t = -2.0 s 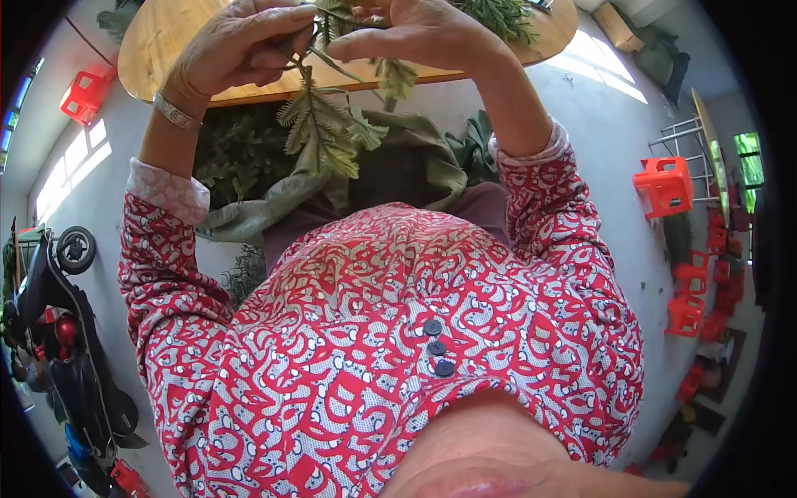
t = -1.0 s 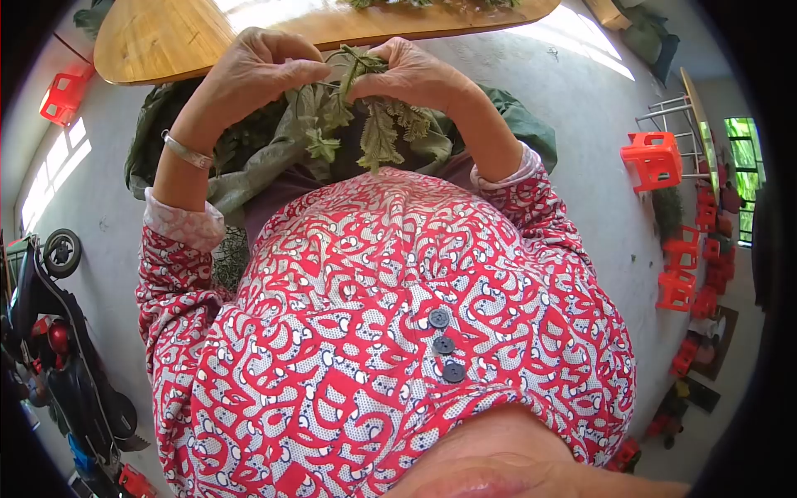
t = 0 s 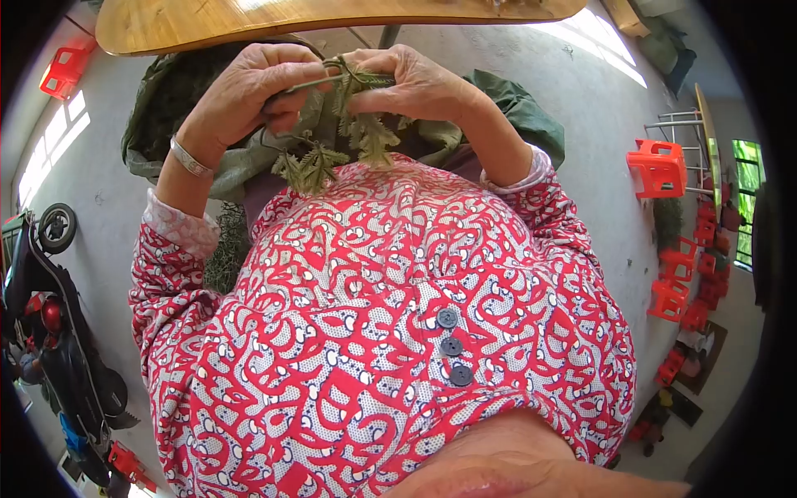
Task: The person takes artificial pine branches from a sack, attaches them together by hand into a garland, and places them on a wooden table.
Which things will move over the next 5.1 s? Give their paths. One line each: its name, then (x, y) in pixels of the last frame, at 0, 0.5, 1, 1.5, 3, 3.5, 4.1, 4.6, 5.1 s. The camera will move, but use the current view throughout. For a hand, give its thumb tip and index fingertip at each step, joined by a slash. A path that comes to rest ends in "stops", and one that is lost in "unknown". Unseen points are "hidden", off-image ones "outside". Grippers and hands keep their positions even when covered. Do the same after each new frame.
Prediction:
artificial pine branch: (336, 100) (333, 221) (168, 282) (179, 179) hidden hidden hidden hidden hidden
left hand: (318, 65)/(323, 87) (315, 235)/(307, 235) (127, 230)/(140, 242) (108, 158)/(123, 147) (167, 294)/(168, 296) outside unknown
right hand: (346, 102)/(332, 91) (380, 216)/(378, 207) (436, 147)/(455, 148) (229, 105)/(215, 71) (419, 121)/(428, 113) (409, 152)/(413, 147) (480, 42)/(478, 19) outside outside

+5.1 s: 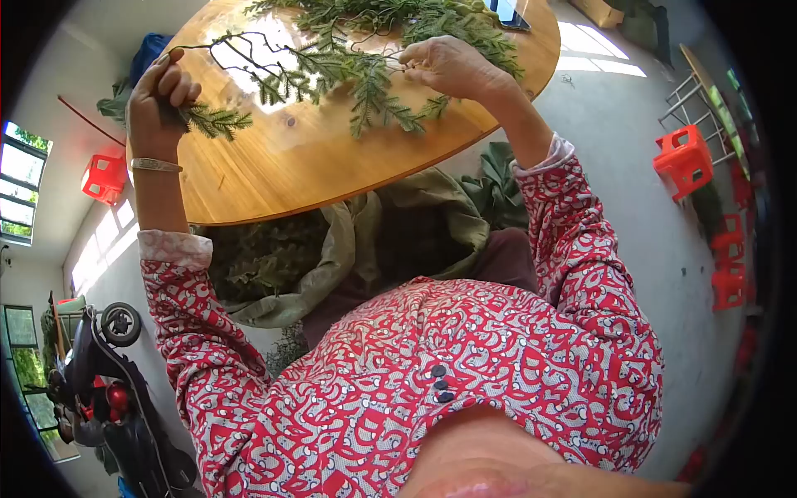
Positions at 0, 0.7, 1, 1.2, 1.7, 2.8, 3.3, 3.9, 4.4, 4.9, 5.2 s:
artificial pine branch: (255, 68) (261, 111) (283, 142) (299, 162) (350, 190) (325, 194) (357, 248) (208, 334) (198, 300) (337, 293) (235, 336)
left hand: (163, 59)/(182, 47) (177, 83)/(195, 72) (192, 132)/(214, 124) (221, 170)/(242, 168) (327, 194)/(342, 185) (286, 179)/(295, 167) (344, 258)/(348, 256) (188, 312)/(200, 314) (159, 286)/(166, 277) (298, 259)/(312, 274) (217, 307)/(226, 312)
right hand: (408, 72)/(404, 59) (302, 158)/(292, 114) (337, 154)/(331, 153) (359, 149)/(351, 161) (351, 180)/(348, 193) (339, 209)/(340, 205) (357, 250)/(363, 240) (335, 236)/(349, 228) (251, 266)/(235, 227) (364, 286)/(380, 283) (461, 211)/(480, 214)

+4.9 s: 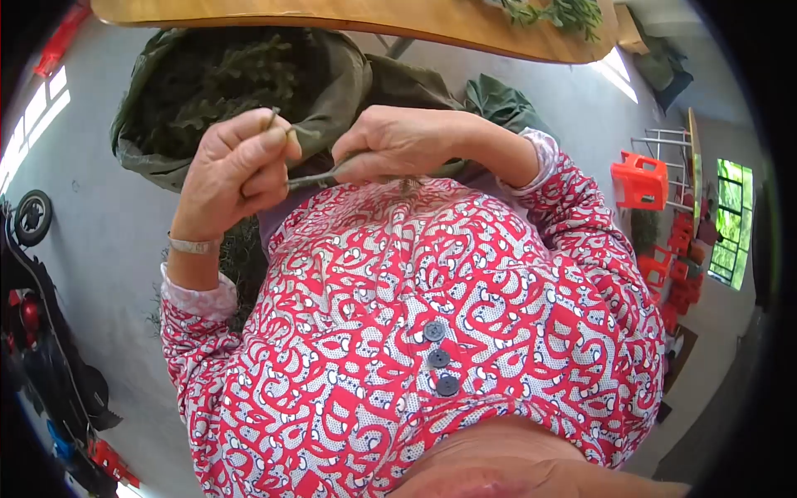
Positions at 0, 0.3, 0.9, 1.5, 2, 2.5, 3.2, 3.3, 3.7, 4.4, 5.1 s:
artificial pine branch: (296, 177) (138, 225) hidden hidden hidden hidden hidden hidden hidden hidden hidden
artificial pine branch: hidden hidden outside outside outside hidden outside outside outside (287, 10) (295, 28)
left hand: (254, 112)/(272, 141) (118, 183)/(128, 191) (138, 232)/(145, 243) outside outside unknown
right hand: (339, 175)/(358, 176) (472, 121)/(489, 134) (404, 128)/(408, 125) (391, 155)/(389, 150) outside outside unknown

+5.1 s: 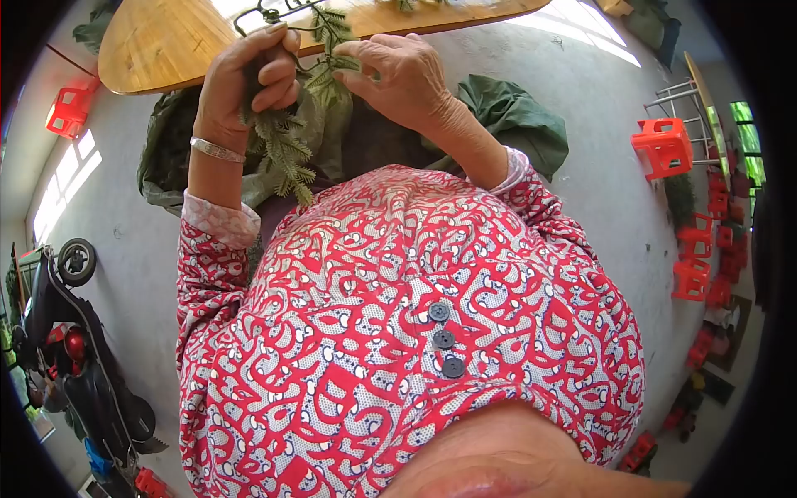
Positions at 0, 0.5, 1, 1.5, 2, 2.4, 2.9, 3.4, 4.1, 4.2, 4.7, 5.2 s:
artificial pine branch: (296, 68) (304, 75) (303, 78) (309, 66) (308, 73) (323, 112) (330, 164) (152, 298) (172, 186) (186, 167) (220, 181) (338, 200)
left hand: (270, 26)/(293, 45) (276, 30)/(305, 41) (266, 32)/(295, 38) (274, 43)/(295, 37) (284, 65)/(298, 52) (294, 147)/(301, 94) (323, 178)/(331, 184) (114, 240)/(128, 251) (124, 146)/(135, 136) (134, 128)/(145, 117) (142, 109)/(163, 101) (337, 209)/(316, 210)
right hand: (341, 78)/(344, 48) (321, 85)/(327, 63) (326, 78)/(332, 73) (313, 84)/(334, 63) (334, 87)/(324, 82) (350, 121)/(343, 111) (350, 167)/(358, 154) (363, 159)/(388, 146) (210, 195)/(186, 150) (222, 185)/(212, 162) (254, 216)/(269, 214) (367, 231)/(376, 211)

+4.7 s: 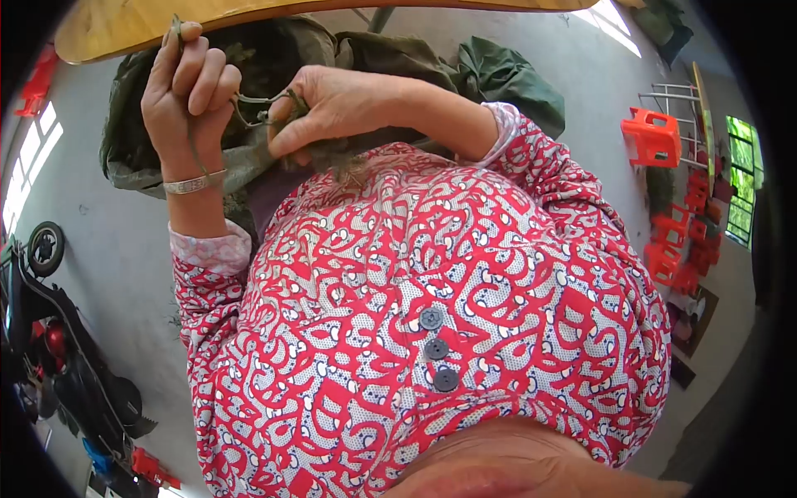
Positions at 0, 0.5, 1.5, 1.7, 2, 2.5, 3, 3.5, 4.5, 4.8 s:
artificial pine branch: (249, 110) (364, 137) hidden hidden hidden hidden hidden hidden hidden hidden
left hand: (171, 33)/(202, 22) (366, 144)/(344, 145) (192, 277)/(189, 280) (173, 198)/(181, 195) outside outside unknown
right hand: (279, 149)/(290, 149) (390, 169)/(396, 153) (442, 55)/(438, 57) outside outside outside outside outside outside outside

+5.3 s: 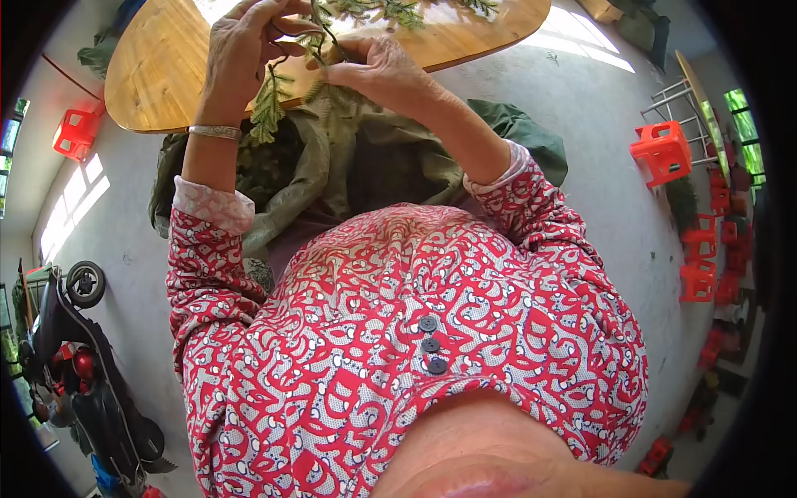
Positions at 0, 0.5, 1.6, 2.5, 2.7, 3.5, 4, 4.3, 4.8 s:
artificial pine branch: (305, 62) (396, 142) (359, 137) (301, 157) (316, 166) (162, 215) (195, 310) hidden hidden
bunch of pine sprigs: hidden hidden hidden hidden hidden (489, 187) (404, 179) (306, 185) (246, 179)
left hand: outside (307, 100)/(322, 121) (324, 126)/(339, 136) (259, 100)/(287, 97) (285, 98)/(313, 97) (158, 212)/(173, 206) (189, 305)/(194, 300) (217, 334)/(221, 330) (272, 378)/(277, 378)
right hand: (325, 76)/(320, 76) (396, 192)/(409, 179) (373, 151)/(373, 155) (352, 183)/(337, 145) (344, 193)/(335, 170) (456, 161)/(467, 172) (406, 142)/(394, 149) (296, 152)/(292, 162) (271, 159)/(269, 122)

